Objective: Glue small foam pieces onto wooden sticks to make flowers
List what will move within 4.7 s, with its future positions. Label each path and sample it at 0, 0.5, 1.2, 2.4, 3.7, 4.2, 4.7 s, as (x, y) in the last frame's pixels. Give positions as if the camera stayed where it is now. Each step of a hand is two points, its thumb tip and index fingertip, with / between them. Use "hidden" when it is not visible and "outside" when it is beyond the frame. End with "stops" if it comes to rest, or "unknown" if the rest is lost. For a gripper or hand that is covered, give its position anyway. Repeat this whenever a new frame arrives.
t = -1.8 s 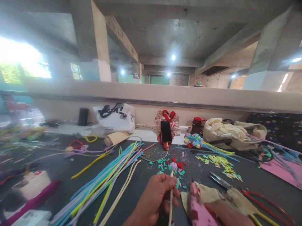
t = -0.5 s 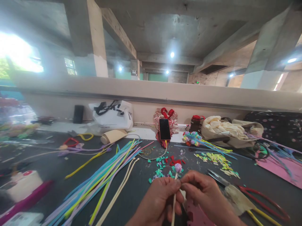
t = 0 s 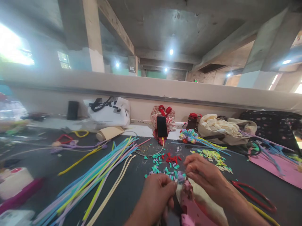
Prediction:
cream stick with purple and teal flower head: (176, 183) (177, 187) (178, 187) (167, 181) (175, 196) (149, 183) (146, 182)
left hand: (176, 184)/(175, 196) (174, 190)/(176, 206) (173, 190)/(177, 205) (173, 173)/(172, 181) (181, 189)/(182, 203) (159, 166)/(158, 169) (156, 164)/(156, 168)
right hand: (190, 173)/(190, 180) (186, 180)/(184, 186) (184, 184)/(184, 189) (192, 172)/(186, 167) (191, 198)/(181, 174) (189, 167)/(186, 167) (179, 179)/(170, 164)

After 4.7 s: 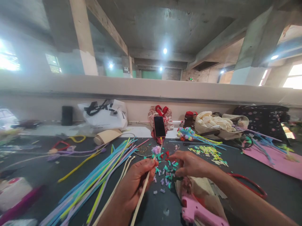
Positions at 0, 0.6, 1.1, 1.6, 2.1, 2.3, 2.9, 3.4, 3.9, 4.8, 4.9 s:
cream stick with purple and teal flower head: (146, 181) (135, 174) (139, 170) (122, 179) (135, 179) (132, 179) (129, 181) (134, 180) (136, 180) (160, 180) (160, 180)
left hand: (155, 163)/(155, 167) (143, 154)/(145, 154) (150, 140)/(153, 140) (132, 152)/(134, 152) (143, 153)/(145, 154) (141, 154)/(143, 154) (138, 154)/(140, 154) (143, 156)/(145, 157) (145, 156)/(147, 158) (165, 167)/(162, 175) (165, 167)/(162, 176)
right hand: (177, 176)/(168, 162) (186, 145)/(184, 149) (147, 177)/(143, 174) (171, 153)/(171, 153) (166, 156)/(162, 157) (156, 172)/(147, 161) (177, 149)/(177, 151) (158, 164)/(157, 161) (156, 158)/(156, 155) (168, 173)/(168, 176) (168, 172)/(167, 176)

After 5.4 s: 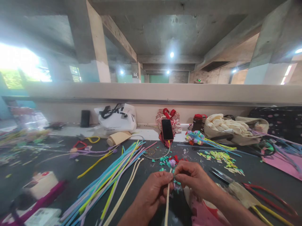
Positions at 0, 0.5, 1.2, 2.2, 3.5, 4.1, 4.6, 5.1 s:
cream stick with purple and teal flower head: (168, 187) (165, 186) (184, 201) (176, 183) (176, 184) (173, 181) (178, 183) (179, 185)
pink hot glue gun: (201, 212) (201, 212) (214, 212) hidden hidden hidden (204, 202) (204, 202)
left hand: (175, 177)/(171, 184) (169, 171)/(167, 176) (189, 187)/(187, 191) (178, 173)/(180, 180) (179, 175)/(182, 184) (174, 173)/(178, 181) (181, 176)/(183, 188) (184, 177)/(185, 188)
right hand: (176, 178)/(176, 182) (196, 175)/(195, 181) (224, 223)/(215, 217) unknown

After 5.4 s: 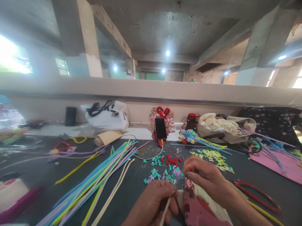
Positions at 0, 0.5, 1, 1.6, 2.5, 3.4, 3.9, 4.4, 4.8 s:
cream stick with purple and teal flower head: (170, 196) (170, 206) (170, 209) (170, 211) (166, 186) (153, 182) (154, 183) (169, 195) (166, 195)
left hand: (176, 187)/(178, 198) (179, 196)/(181, 206) (179, 200)/(181, 208) (180, 203)/(183, 211) (170, 177)/(173, 182) (157, 170)/(159, 176) (161, 171)/(163, 178) (177, 190)/(173, 198) (173, 183)/(171, 192)
right hand: (187, 173)/(188, 180) (186, 184)/(186, 188) (186, 186)/(185, 191) (186, 187)/(185, 192) (179, 179)/(174, 174) (191, 168)/(190, 170) (193, 167)/(187, 162) (193, 165)/(189, 166) (193, 166)/(189, 168)

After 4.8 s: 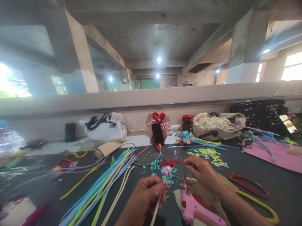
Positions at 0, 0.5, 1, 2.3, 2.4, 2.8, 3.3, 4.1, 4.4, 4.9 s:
cream stick with purple and teal flower head: (161, 194) (145, 189) (140, 188) (143, 190) (143, 190) (143, 189) (146, 189) (157, 189) (154, 189) (158, 192)
left hand: (166, 182)/(166, 191) (150, 170)/(154, 175) (147, 167)/(150, 171) (149, 166)/(151, 170) (149, 167)/(152, 170) (150, 167)/(153, 171) (152, 169)/(155, 173) (162, 176)/(161, 185) (160, 173)/(159, 183) (163, 175)/(162, 187)
right hand: (187, 166)/(184, 168) (184, 169)/(182, 173) (166, 169)/(166, 175) (168, 194)/(168, 197) (168, 194)/(168, 196) (170, 193)/(167, 194) (168, 182)/(167, 187) (169, 184)/(167, 188) (163, 176)/(164, 179) (164, 179)/(165, 182)

